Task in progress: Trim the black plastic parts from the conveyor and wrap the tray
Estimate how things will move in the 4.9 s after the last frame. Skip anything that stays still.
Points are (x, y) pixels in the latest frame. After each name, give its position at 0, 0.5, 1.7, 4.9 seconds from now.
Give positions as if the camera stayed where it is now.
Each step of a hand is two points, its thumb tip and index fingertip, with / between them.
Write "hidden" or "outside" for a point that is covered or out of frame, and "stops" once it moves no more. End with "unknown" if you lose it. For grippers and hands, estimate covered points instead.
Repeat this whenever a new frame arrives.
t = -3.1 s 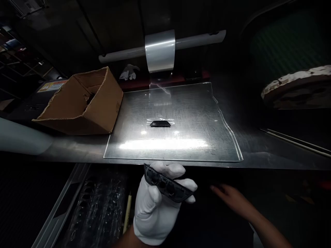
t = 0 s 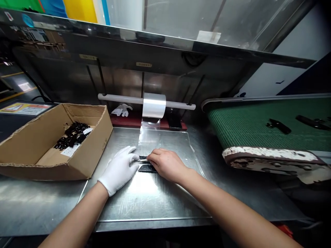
black trapezoid plastic part: (147, 169) (147, 169) (136, 201) hidden
black trapezoid plastic part: (144, 158) (144, 158) (144, 158) (149, 153)
slim utility knife: (148, 161) (211, 172) (232, 185) (232, 185)
left hand: (139, 163)/(139, 161) (142, 164)/(141, 162) (130, 197)/(143, 199) (151, 147)/(152, 144)
right hand: (152, 160)/(149, 162) (222, 176)/(214, 173) (169, 165)/(161, 160) unknown

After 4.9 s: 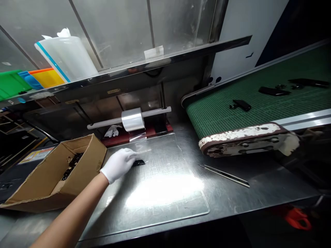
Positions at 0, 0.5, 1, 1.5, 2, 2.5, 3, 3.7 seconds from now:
black trapezoid plastic part: (139, 163) (138, 171) (138, 181) (138, 194) stops
black trapezoid plastic part: (242, 105) (242, 105) (206, 154) (144, 239) outside outside (161, 238) outside

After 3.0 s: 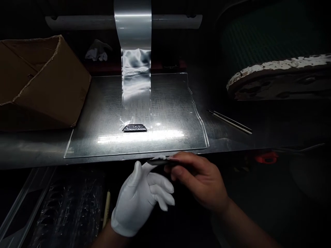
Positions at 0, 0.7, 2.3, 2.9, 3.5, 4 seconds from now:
black trapezoid plastic part: (161, 162) (151, 189) (146, 173) (134, 184) (143, 184) (144, 189)
slim utility knife: (231, 122) (231, 122) (224, 114) (147, 174) (154, 177) (155, 185)
left hand: (139, 162)/(167, 163) (145, 194)/(158, 168) (141, 175)/(157, 159) (127, 183)/(146, 154) (139, 182)/(156, 159) (140, 187)/(158, 165)
right hand: (172, 169)/(167, 163) (165, 182)/(157, 171) (229, 115)/(223, 112) (155, 180)/(140, 171) (163, 184)/(150, 178) (166, 191)/(150, 183)

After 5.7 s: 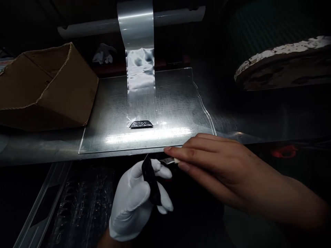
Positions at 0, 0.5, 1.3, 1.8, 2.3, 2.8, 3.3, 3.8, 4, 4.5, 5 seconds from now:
black trapezoid plastic part: (151, 180) (154, 182) (157, 182) (158, 183) (157, 181) (150, 176) (150, 175) (151, 173) (150, 174) (146, 169) (147, 170)
slim utility knife: (171, 161) (162, 160) (169, 158) (168, 161) (167, 158) (163, 164) (163, 166) (166, 170) (165, 170) (165, 174) (164, 170)
left hand: (147, 179)/(161, 167) (154, 184)/(162, 169) (157, 178)/(168, 172) (161, 182)/(168, 173) (159, 176)/(167, 171) (150, 176)/(161, 157) (153, 175)/(160, 155) (150, 173)/(158, 156) (151, 172)/(158, 156) (147, 167)/(151, 154) (148, 169)/(152, 154)
right hand: (183, 165)/(165, 154) (174, 163)/(162, 153) (179, 162)/(166, 153) (178, 165)/(166, 155) (180, 160)/(167, 150) (173, 167)/(176, 172) (172, 168)/(170, 169) (175, 171)/(174, 174) (176, 173)/(175, 176) (179, 176)/(176, 179) (174, 173)/(170, 173)

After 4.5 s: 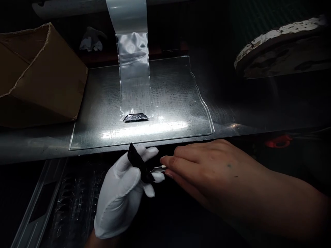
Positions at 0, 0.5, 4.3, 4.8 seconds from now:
slim utility knife: (160, 168) (159, 164) hidden (252, 110)
red air blow gun: (278, 141) (278, 141) hidden (260, 186)
right hand: (175, 170)/(172, 173) (170, 167)/(166, 167) unknown

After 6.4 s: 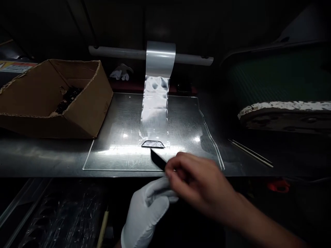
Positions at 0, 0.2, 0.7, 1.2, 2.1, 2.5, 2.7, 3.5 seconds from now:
black trapezoid plastic part: (153, 144) (153, 144) (153, 144) (153, 144) (153, 144) (153, 144) (153, 144) (153, 152)
black trapezoid plastic part: (159, 161) (156, 134) (151, 134) stops
slim utility knife: (252, 153) (252, 153) (252, 153) (245, 148) (148, 135) (216, 144) (259, 149) (280, 157)
left hand: (169, 194)/(174, 183) (171, 197)/(179, 191) (148, 170)/(156, 161) (130, 135)/(130, 131) (141, 139)/(142, 138) (142, 139)/(143, 137) (151, 142)/(152, 142) (150, 151)/(156, 153)
right hand: (169, 169)/(168, 172) (164, 137)/(166, 139) (160, 133)/(162, 135) (246, 153)/(245, 147) (156, 136)/(152, 136) (227, 147)/(218, 146) (260, 154)/(250, 148) (174, 141)/(165, 139)

